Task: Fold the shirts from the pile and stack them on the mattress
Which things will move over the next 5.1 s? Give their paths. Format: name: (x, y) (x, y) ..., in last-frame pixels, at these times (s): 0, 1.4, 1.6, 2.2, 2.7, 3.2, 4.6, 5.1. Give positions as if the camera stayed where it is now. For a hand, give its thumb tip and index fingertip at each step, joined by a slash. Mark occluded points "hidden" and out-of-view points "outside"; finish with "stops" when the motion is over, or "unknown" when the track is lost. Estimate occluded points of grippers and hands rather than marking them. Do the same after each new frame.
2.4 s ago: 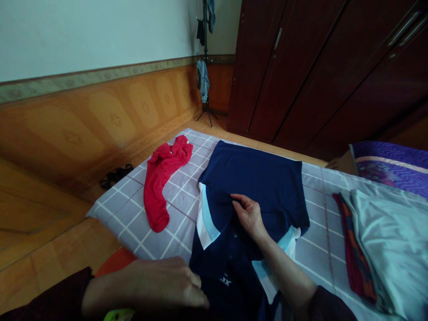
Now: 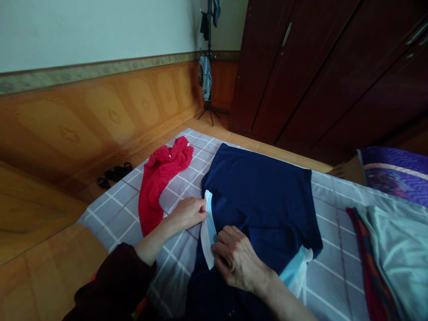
navy polo shirt with white and light blue trim: (254, 227) (247, 243) (246, 246) (245, 249) (245, 246) (246, 249) (250, 241) (254, 220)
left hand: (207, 213)/(202, 216) (213, 280)/(228, 257) outside/(217, 309) outside outside/(222, 320) outside (192, 289)/(215, 302) (212, 247)/(223, 240)
right hand: (218, 256)/(219, 260) outside/(270, 298) outside outside outside/(239, 302) outside outside unknown

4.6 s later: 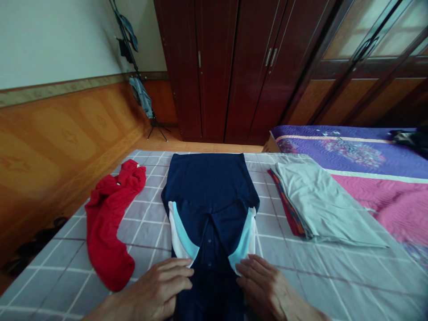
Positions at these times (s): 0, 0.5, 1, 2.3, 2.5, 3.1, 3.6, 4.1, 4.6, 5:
navy polo shirt with white and light blue trim: (211, 223) (210, 205) (208, 191) (207, 216) (209, 214) (208, 211) stops
left hand: (171, 293)/(195, 288) (181, 245)/(191, 235) (179, 196)/(181, 195) (155, 220)/(159, 216) (164, 184)/(163, 185) (164, 180)/(165, 180) (183, 194)/(179, 201) (185, 197)/(189, 202) (179, 199)/(181, 200) (177, 196)/(174, 199)

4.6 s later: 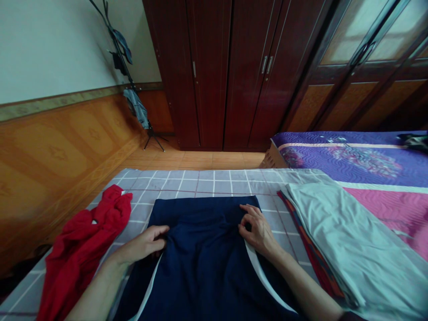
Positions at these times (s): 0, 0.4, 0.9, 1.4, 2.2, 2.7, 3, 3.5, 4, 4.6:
left hand: (168, 244)/(171, 245) (166, 239)/(162, 240) (185, 227)/(188, 224) (186, 220)/(184, 206) (195, 246)/(202, 222) (150, 257)/(156, 249) (155, 279)/(146, 288) (151, 280)/(146, 282) (197, 265)/(200, 244) (199, 268)/(201, 237)
right hand: (242, 225)/(242, 229) (243, 227)/(243, 229) (237, 230)/(232, 225) (241, 232)/(236, 230) (228, 248)/(219, 226) (239, 246)/(234, 225) (261, 288)/(267, 291) (278, 306)/(284, 318) (226, 260)/(221, 241) (226, 261)/(229, 231)

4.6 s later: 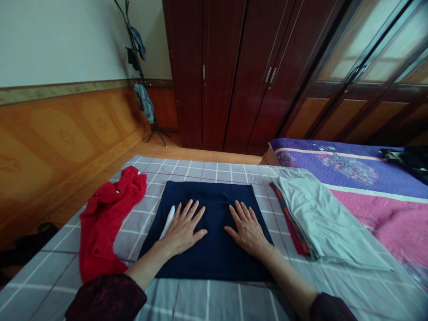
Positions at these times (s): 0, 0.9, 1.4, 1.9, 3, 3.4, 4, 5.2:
navy polo shirt with white and light blue trim: (210, 226) (209, 226) (210, 227) (211, 226) (211, 228) (209, 229) (206, 230) (191, 226)
left hand: (204, 231)/(207, 208) (212, 228)/(211, 205) (199, 250)/(203, 221) (200, 288)/(210, 253) (159, 209)/(165, 200) (169, 196)/(171, 186) (166, 194)/(166, 185) (154, 185)/(160, 184)
right hand: (226, 228)/(229, 207) (212, 224)/(215, 205) (230, 246)/(233, 222) (226, 284)/(219, 250) (250, 208)/(249, 198) (246, 193)/(246, 185) (261, 227)/(270, 233) (240, 214)/(235, 211)

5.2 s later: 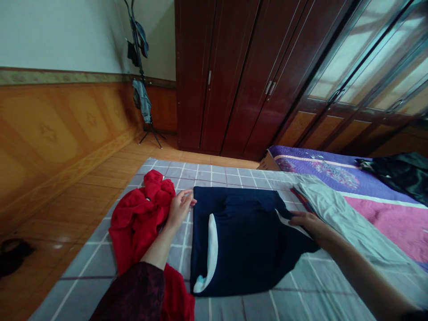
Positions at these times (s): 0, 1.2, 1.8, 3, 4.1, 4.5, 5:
navy polo shirt with white and light blue trim: (241, 236) (218, 235) (222, 236) (221, 234) (225, 236) (229, 236) (230, 237)
left hand: (194, 193)/(193, 191) (198, 209)/(201, 198) (196, 209)/(200, 200) (198, 210)/(201, 203) (190, 295)/(199, 278) (191, 289)/(200, 291) (198, 291)/(207, 283)
right hand: (289, 221)/(279, 218) (227, 263)/(238, 228) (217, 279)/(218, 250) (227, 292)/(209, 276) (269, 285)/(261, 283) (280, 285)/(277, 292) (280, 283)/(278, 292)

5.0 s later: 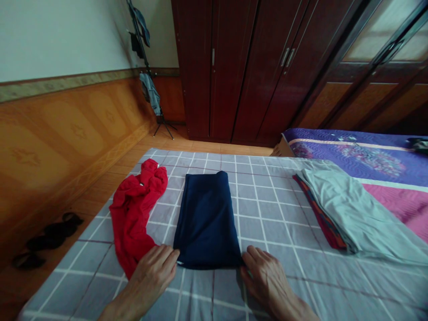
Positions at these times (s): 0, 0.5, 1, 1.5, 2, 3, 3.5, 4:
navy polo shirt with white and light blue trim: (208, 219) (233, 243) (229, 234) (226, 229) (231, 227) (229, 230) (232, 231) (232, 235)
left hand: (169, 260)/(180, 255) (222, 282)/(220, 276) (192, 200)/(191, 201) (192, 198)/(190, 201) (221, 201)/(223, 197) (230, 194)/(225, 180) (225, 229)/(227, 205) (224, 229)/(224, 206)
right hand: (250, 264)/(246, 271) (290, 273)/(277, 263) (225, 272)/(218, 267) (222, 268)/(220, 264) (222, 269)/(217, 265) (219, 277)/(216, 267) (220, 275)/(217, 266) (220, 310)/(212, 300)

